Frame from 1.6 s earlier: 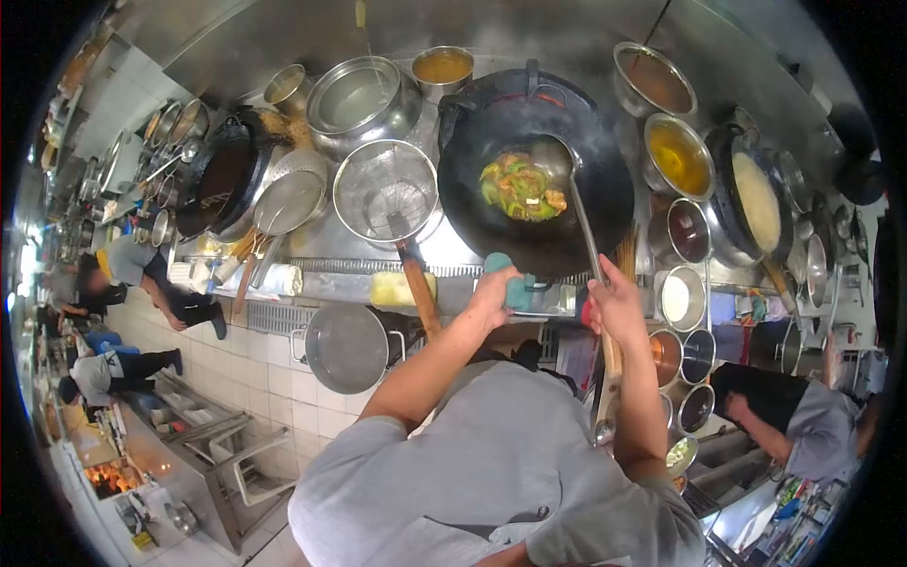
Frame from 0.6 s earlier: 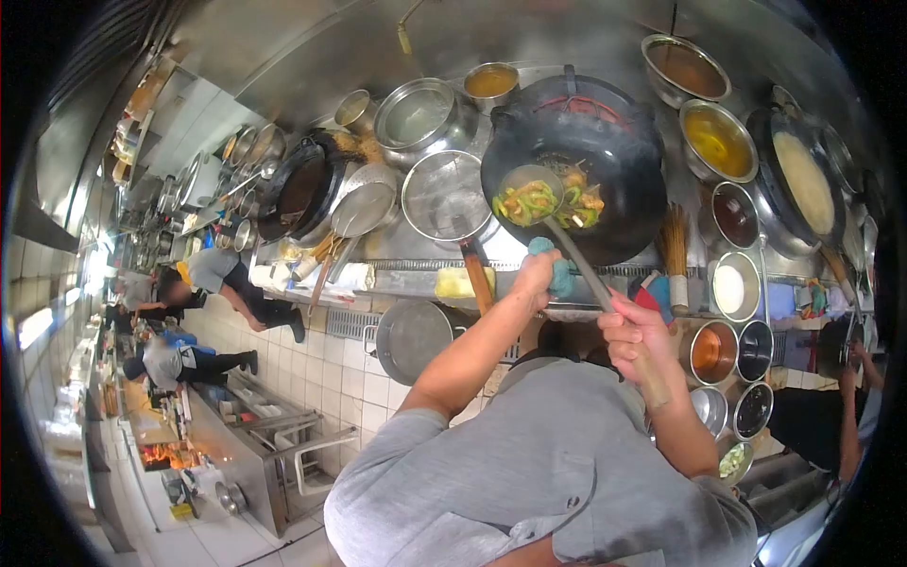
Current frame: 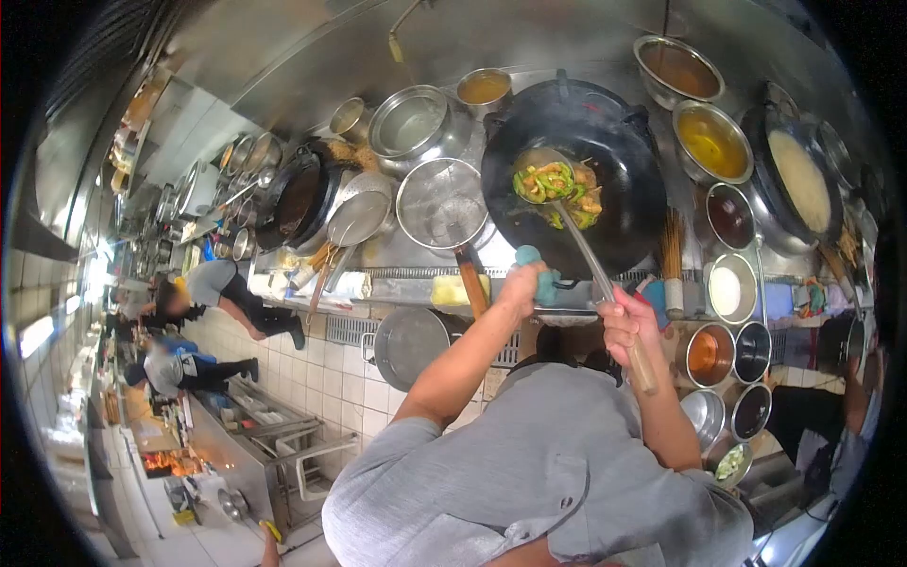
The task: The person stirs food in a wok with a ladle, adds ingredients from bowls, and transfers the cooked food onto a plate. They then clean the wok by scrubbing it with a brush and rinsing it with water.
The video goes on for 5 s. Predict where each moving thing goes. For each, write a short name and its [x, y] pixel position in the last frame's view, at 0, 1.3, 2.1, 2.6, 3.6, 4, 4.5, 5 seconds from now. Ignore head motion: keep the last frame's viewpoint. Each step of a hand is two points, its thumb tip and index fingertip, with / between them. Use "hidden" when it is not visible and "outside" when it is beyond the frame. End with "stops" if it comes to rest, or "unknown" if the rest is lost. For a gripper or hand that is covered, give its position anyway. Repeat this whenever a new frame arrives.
black wok: [574, 191] [566, 200] [573, 325] [544, 544] [520, 539] [518, 534] [518, 535] [518, 527]
long metal ladle with wooden grip: [585, 251] [593, 289] [540, 492] outside outside outside outside outside
teal cloth: [537, 275] [534, 294] [487, 359] [448, 509] [437, 503] [436, 497] [434, 498] [436, 489]
stir-fried green peppers and meat: [557, 190] [587, 207] [608, 346] [559, 507] [537, 504] [534, 500] stops
left hand: [545, 267]/[544, 268] [544, 289]/[547, 291] [497, 357]/[497, 355] [455, 515]/[463, 511] [443, 509]/[448, 504] [440, 503]/[449, 498] [440, 504]/[446, 501] [442, 497]/[448, 492]
right hand: [619, 289]/[607, 280] [564, 344]/[586, 319] [487, 525]/[514, 501] outside outside outside outside outside

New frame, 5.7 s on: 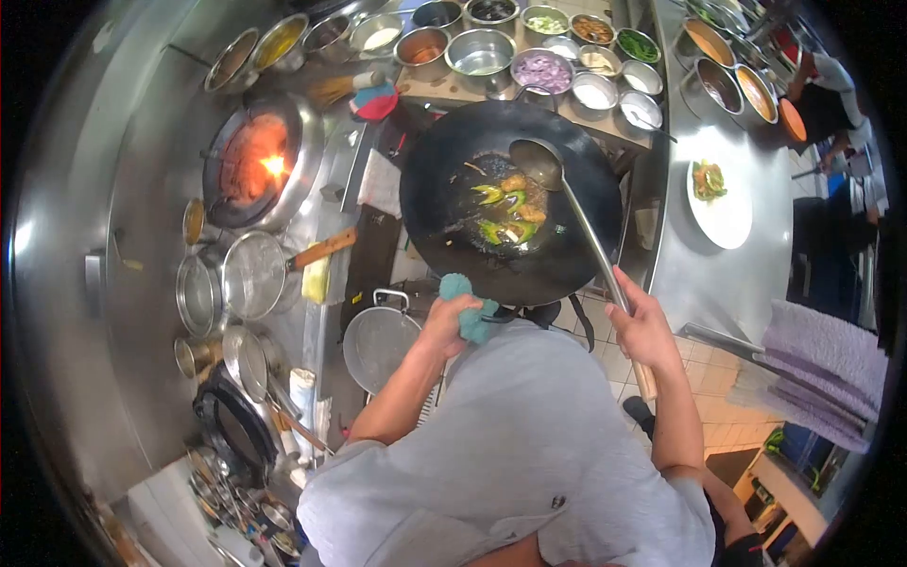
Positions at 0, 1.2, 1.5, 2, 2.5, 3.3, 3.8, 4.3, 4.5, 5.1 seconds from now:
black wok: [510, 203] [481, 206] [479, 204] [486, 211] [487, 199] [483, 215] [490, 209] [491, 219] [496, 218] [503, 210]
long metal ladle with wooden grip: [591, 238] [590, 255] [554, 288] [543, 300] [591, 244] [522, 294] [581, 233] [518, 279] [531, 280] [731, 271]
teal cloth: [468, 306] [457, 317] [458, 307] [456, 310] [453, 306] [459, 303] [457, 310] [466, 303] [461, 302] [457, 289]
stir-fried green peppers and meat: [510, 208] [496, 214] [479, 231] [468, 245] [526, 186] [438, 242] [523, 168] [437, 225] [440, 216] [706, 169]
left hand: [475, 300]/[470, 297] [467, 309]/[462, 303] [467, 299]/[463, 293] [462, 301]/[461, 299] [462, 299]/[458, 296] [468, 292]/[462, 294] [467, 299]/[461, 299] [476, 292]/[470, 294] [467, 290]/[462, 293] [464, 275]/[459, 279]
right hand: [611, 308]/[614, 272] [619, 326]/[617, 286] [598, 353]/[588, 315] [615, 348]/[590, 328] [629, 316]/[623, 278] [598, 341]/[570, 322] [604, 286]/[600, 252] [585, 318]/[559, 299] [593, 328]/[566, 303] [723, 336]/[725, 309]

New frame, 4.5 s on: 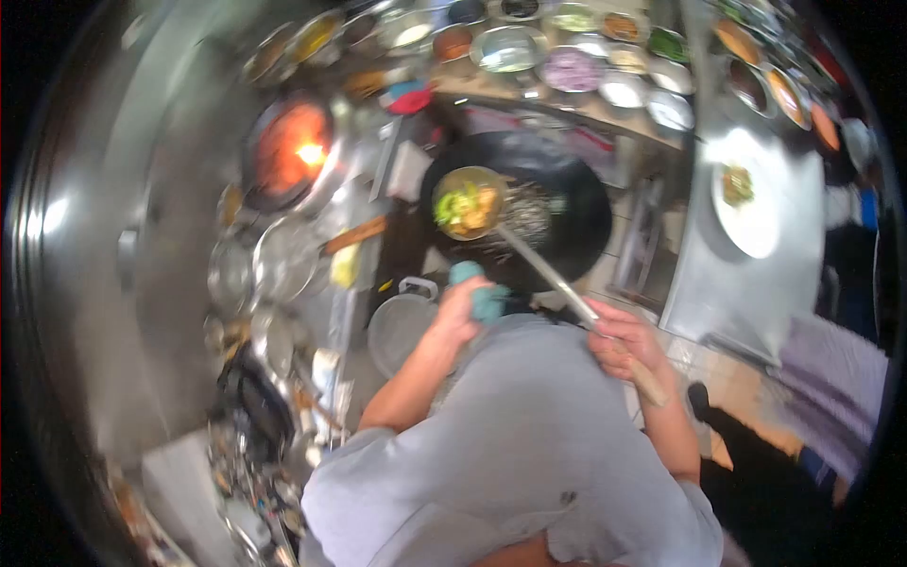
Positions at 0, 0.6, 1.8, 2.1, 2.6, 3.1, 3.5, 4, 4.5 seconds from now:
black wok: [517, 211] [525, 204] [528, 213] [532, 215] [538, 215] [538, 220] [536, 217] [532, 210] [523, 214]
long metal ladle with wooden grip: [546, 272] [750, 275] [763, 258] [768, 265] [765, 275] [751, 265] [749, 260] [670, 243] [549, 255]
stir-fried green peppers and meat: [466, 208] [736, 171] [745, 184] [737, 184] stops
left hand: [486, 281]/[481, 283] [484, 265]/[479, 270] [483, 272]/[480, 280] [489, 274]/[482, 280] [493, 274]/[486, 278] [491, 279]/[486, 283] [492, 281]/[484, 284] [488, 287]/[484, 286] [504, 278]/[501, 278]
right hand: [603, 325]/[579, 298] [737, 343]/[743, 316] [737, 301]/[753, 287] [748, 303]/[759, 290] [743, 317]/[755, 303] [721, 308]/[741, 292] [718, 303]/[740, 289] [666, 317]/[678, 286] [576, 300]/[573, 275]

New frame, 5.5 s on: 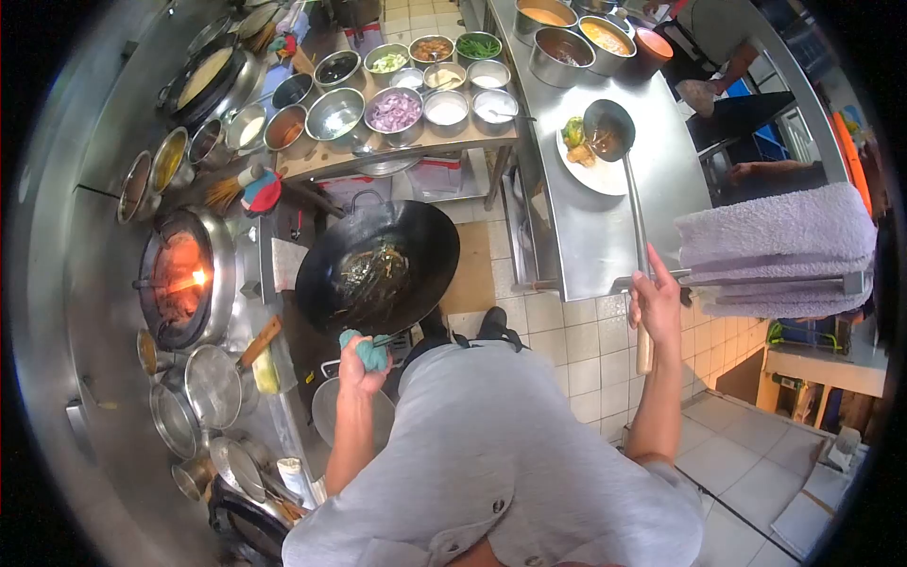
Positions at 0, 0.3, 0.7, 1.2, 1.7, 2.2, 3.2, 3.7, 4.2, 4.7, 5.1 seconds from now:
black wok: [377, 272] [379, 276] [367, 277] [324, 277] [270, 284] [187, 283] [177, 280] stops
long metal ladle with wooden grip: [635, 210] [632, 209] [630, 204] [633, 190] [612, 193] [595, 197] [153, 195] [129, 326] [128, 356] [144, 398] [123, 368]
teal cloth: [366, 350] [367, 355] [361, 359] [327, 382] [277, 397] [204, 344] [204, 277] [239, 313] stops
left hand: [367, 335]/[364, 341] [369, 342]/[366, 347] [360, 343]/[359, 348] [320, 369]/[331, 363] [265, 386]/[283, 378] [189, 331]/[197, 330] [189, 274]/[199, 274] [239, 305]/[239, 319] stops
right hand: [635, 275]/[646, 248] [632, 271]/[643, 244] [632, 268]/[642, 241] [630, 250]/[644, 222] [599, 259]/[605, 251] [563, 252]/[569, 242] [211, 195]/[204, 199] [160, 304]/[154, 298] [145, 340]/[139, 333] [148, 383]/[147, 379] [128, 338]/[128, 345]

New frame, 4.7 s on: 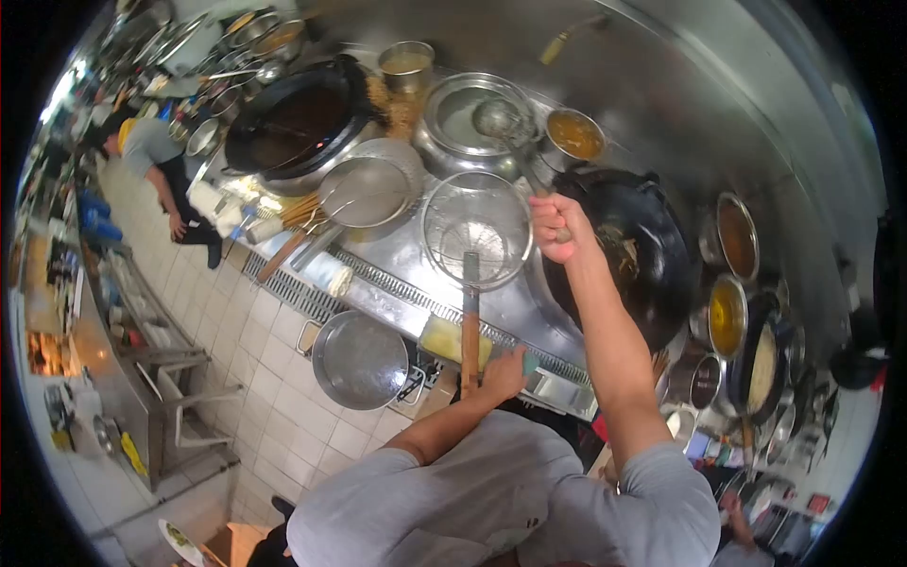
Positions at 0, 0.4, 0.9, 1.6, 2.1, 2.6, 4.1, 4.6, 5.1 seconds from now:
long metal ladle with wooden grip: [526, 167] [581, 217] [643, 333] [670, 312] [506, 168] [549, 211] [618, 379] [610, 355] [598, 327]
teal cloth: [526, 363] [528, 363] [527, 364] [526, 365] [526, 361] [525, 362] [583, 417] [575, 390] [572, 429]
bamboo wok brush: [659, 369] [659, 369] [659, 369] [659, 369] [659, 369] [659, 369] [668, 398] [620, 284] [640, 320]
left hand: [526, 374]/[521, 351] [528, 374]/[523, 351] [528, 375]/[524, 351] [527, 375]/[523, 351] [527, 373]/[519, 350] [530, 373]/[522, 350] [582, 385]/[612, 404] [573, 363]/[597, 378] [582, 441]/[578, 412]
right hand: [540, 197]/[546, 201] [613, 285]/[605, 276] [654, 439]/[646, 422] [639, 409]/[650, 389] [493, 214]/[491, 219] [568, 264]/[565, 261] [664, 437]/[672, 421] [651, 321]/[654, 305] [666, 347]/[665, 335]

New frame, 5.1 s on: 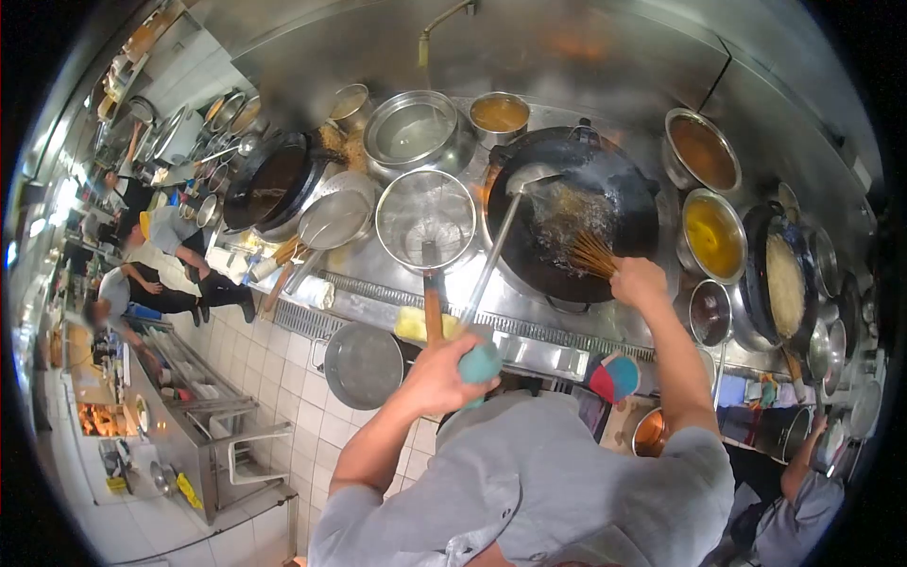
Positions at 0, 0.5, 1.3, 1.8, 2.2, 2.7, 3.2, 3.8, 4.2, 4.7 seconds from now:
long metal ladle with wooden grip: [490, 262] [419, 272] [415, 293] [411, 285] [412, 291] [418, 290] [423, 290] [431, 289] stops
teal cloth: [479, 366] [435, 354] [434, 381] [404, 367] [404, 366] [407, 357] [413, 362] [408, 363] [405, 389] [414, 429]
bamboo wok brush: [598, 261] [544, 239] [602, 245] [577, 273] [549, 200] [532, 215] [538, 250] [611, 236] [562, 253] [541, 205]
left hand: [494, 378]/[485, 348] [454, 360]/[438, 341] [449, 389]/[436, 371] [398, 359]/[413, 347] [398, 358]/[414, 348] [399, 347]/[416, 342] [405, 348]/[425, 341] [398, 354]/[414, 348] [393, 380]/[408, 380] [415, 416]/[415, 418]
right hand: [619, 276]/[619, 264] [562, 267]/[565, 248] [613, 261]/[618, 249] [595, 294]/[601, 278] [557, 222]/[564, 210] [539, 229]/[545, 217] [562, 262]/[560, 244] [621, 249]/[625, 244] [581, 286]/[586, 264] [552, 235]/[558, 216]

